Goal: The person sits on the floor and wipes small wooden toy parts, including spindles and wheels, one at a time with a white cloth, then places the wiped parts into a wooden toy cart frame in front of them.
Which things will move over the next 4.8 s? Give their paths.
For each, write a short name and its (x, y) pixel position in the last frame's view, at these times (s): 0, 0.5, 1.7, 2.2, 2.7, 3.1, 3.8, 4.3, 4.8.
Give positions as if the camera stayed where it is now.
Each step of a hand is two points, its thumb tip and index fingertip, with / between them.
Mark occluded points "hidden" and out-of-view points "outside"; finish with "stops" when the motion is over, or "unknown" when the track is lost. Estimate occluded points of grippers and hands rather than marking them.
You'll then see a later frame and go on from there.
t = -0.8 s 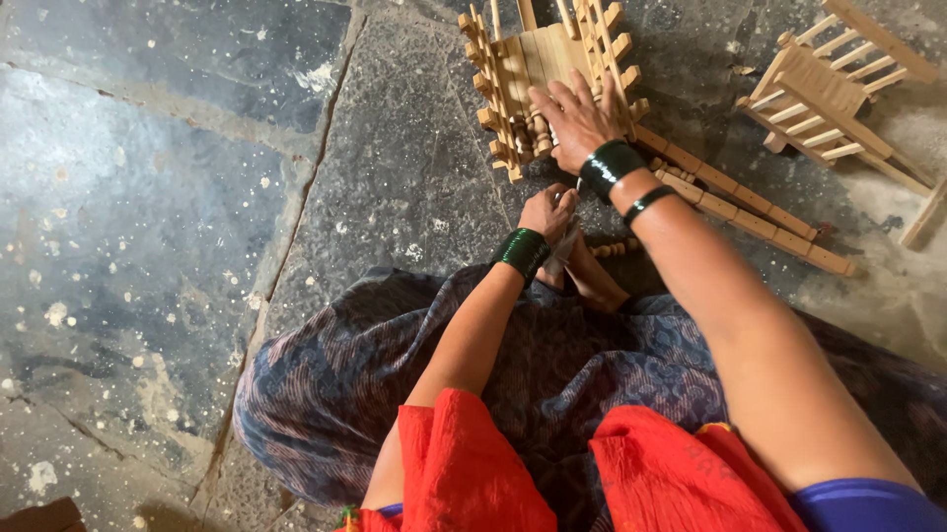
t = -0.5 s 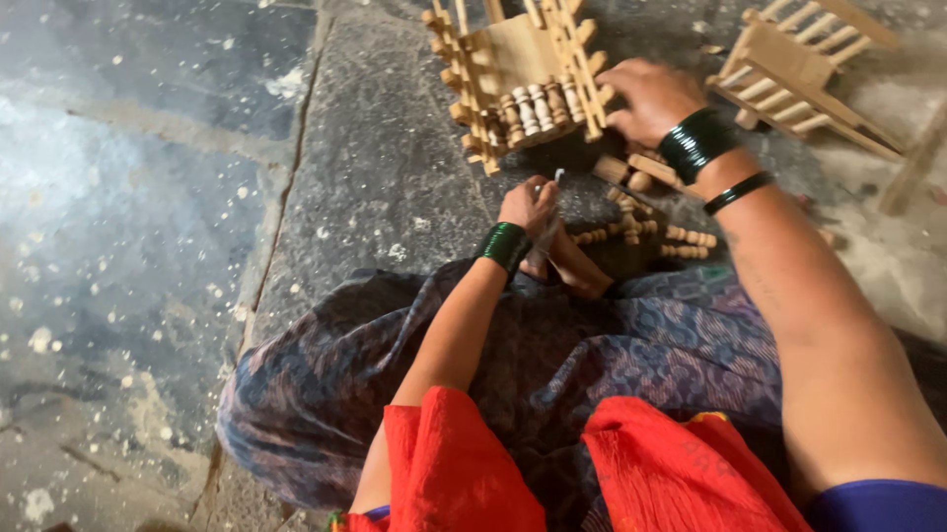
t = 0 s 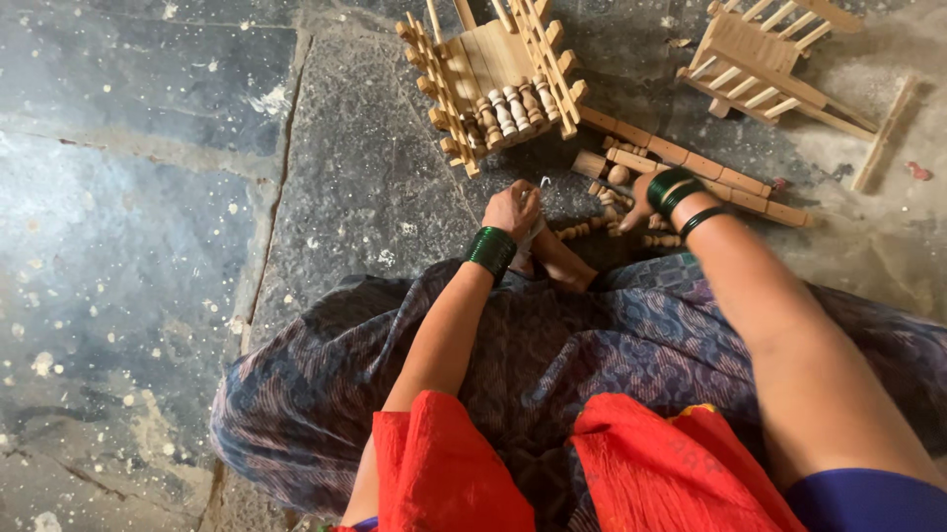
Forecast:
small white cloth: (542, 186) (530, 193) (523, 164) (513, 143) (481, 91) (486, 94) (495, 100) (493, 108) (513, 127)
turned wooden spindle: (610, 197) (574, 180) (553, 174) (530, 161) (509, 145) (527, 140) (529, 135) (531, 139) (527, 126)
left hand: (542, 184)/(537, 184) (541, 183)/(536, 183) (519, 155)/(517, 151) (520, 131)/(510, 127) (477, 67)/(512, 95) (524, 84)/(513, 92) (523, 87)/(511, 71) (521, 93)/(530, 87) (506, 84)/(526, 73)
right hand: (612, 239)/(646, 216) (586, 207)/(582, 179) (539, 169)/(527, 138) (513, 203)/(511, 146) (515, 188)/(496, 102) (506, 178)/(524, 124) (501, 176)/(519, 95) (519, 184)/(508, 102) (547, 109)/(526, 126)

